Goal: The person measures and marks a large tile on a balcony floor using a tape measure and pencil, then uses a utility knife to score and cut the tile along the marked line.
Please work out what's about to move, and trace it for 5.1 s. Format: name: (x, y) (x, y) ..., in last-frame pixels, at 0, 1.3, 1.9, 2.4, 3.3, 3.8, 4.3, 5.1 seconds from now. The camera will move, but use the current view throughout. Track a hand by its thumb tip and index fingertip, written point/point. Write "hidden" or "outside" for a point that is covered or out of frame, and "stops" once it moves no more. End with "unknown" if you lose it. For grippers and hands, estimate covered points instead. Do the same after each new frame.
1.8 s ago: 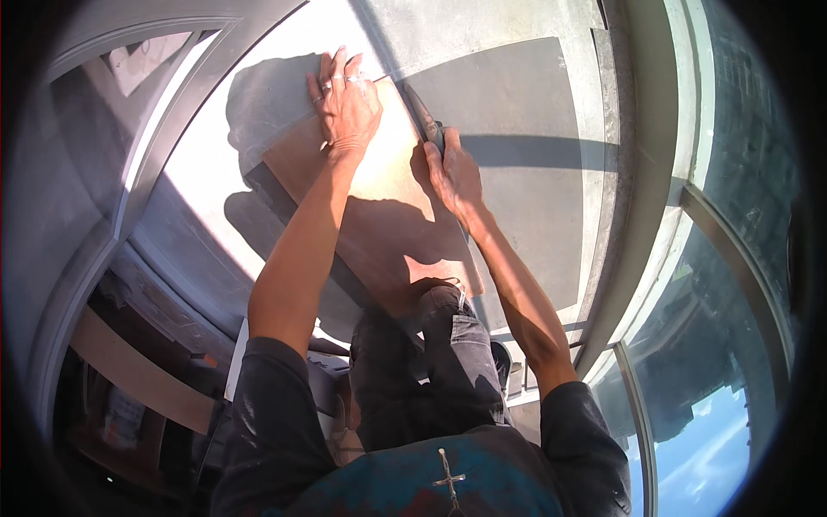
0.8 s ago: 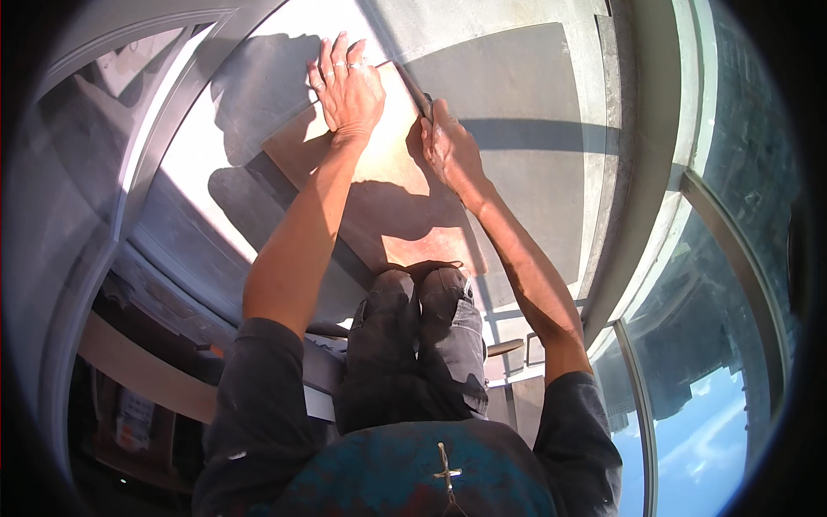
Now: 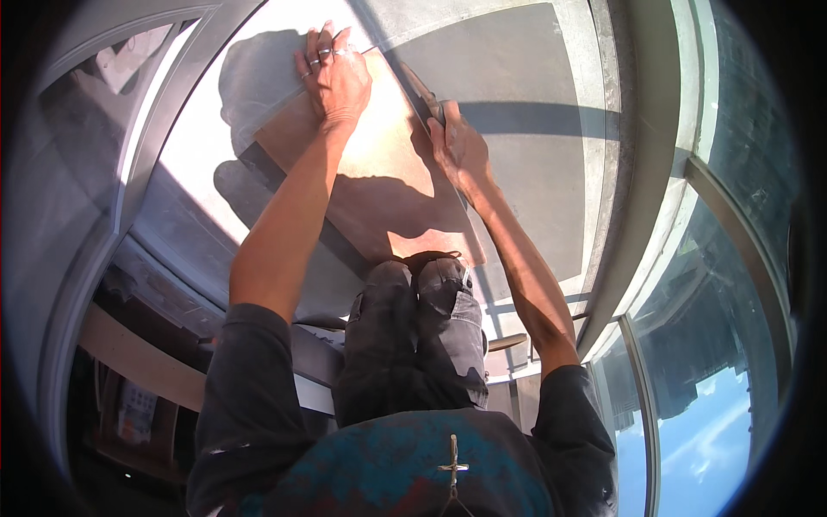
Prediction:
utility knife: (430, 102) (480, 231) (418, 86) (457, 176) hidden hidden hidden (525, 202)
left hand: (358, 52)/(350, 31) (358, 51)/(349, 29) (360, 57)/(352, 37) (359, 52)/(352, 29) (387, 42)/(373, 32) (384, 42)/(373, 30) (377, 45)/(367, 37) (404, 124)/(391, 97)
right hand: (435, 129)/(447, 123) (481, 239)/(487, 232) (423, 107)/(436, 104) (466, 194)/(472, 189) unknown

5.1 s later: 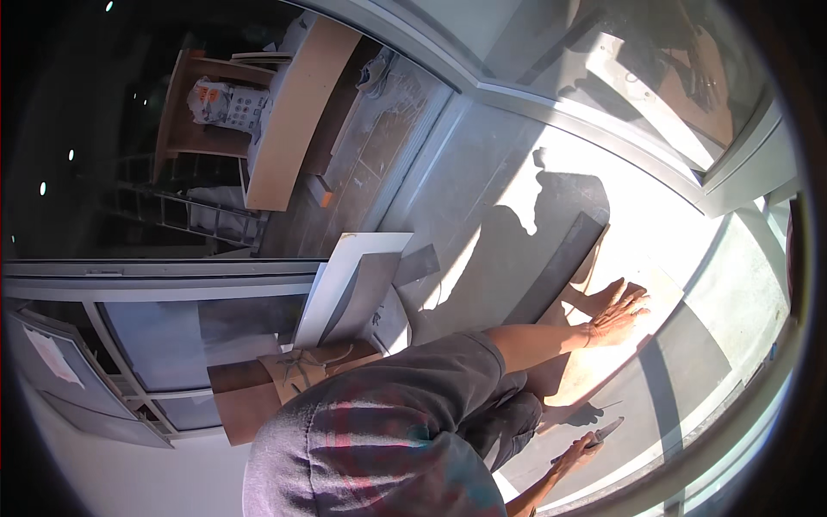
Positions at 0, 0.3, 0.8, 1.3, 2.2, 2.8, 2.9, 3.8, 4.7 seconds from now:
utility knife: (597, 436) (590, 444) (591, 443) (600, 429) (602, 407) (537, 433) (537, 434) (564, 422) (645, 449)
left hand: (637, 330)/(650, 313) (571, 362)/(586, 339) (579, 352)/(593, 331) (588, 350)/(598, 331) (561, 372)/(599, 339) stops
right hand: (594, 433)/(596, 438) (587, 439)/(592, 443) (588, 437)/(594, 440) (592, 426)/(600, 427) (592, 413)/(592, 416) (538, 434)/(541, 435) (530, 440)/(535, 441) (554, 429)/(556, 431) (642, 444)/(642, 448)

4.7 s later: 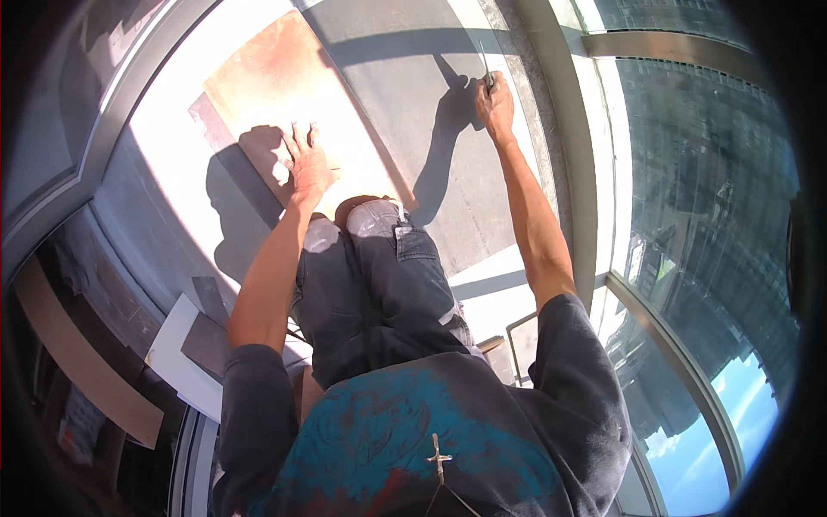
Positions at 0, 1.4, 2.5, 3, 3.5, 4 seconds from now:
utility knife: (488, 80) (496, 37) (401, 170) (401, 142) (387, 166) (438, 268)
reddish-brown plywood board: (306, 123) (306, 123) (302, 142) (313, 148) (291, 137) (349, 225)
left hand: (342, 173)/(312, 124) (345, 176)/(312, 125) (329, 168)/(306, 120) (327, 166)/(284, 139) (273, 192)/(266, 192) (329, 283)/(321, 278)
right hand: (480, 83)/(488, 84) (479, 49)/(491, 52) (392, 186)/(399, 164) (397, 160)/(392, 150) (389, 179)/(383, 172) (438, 277)/(436, 266)

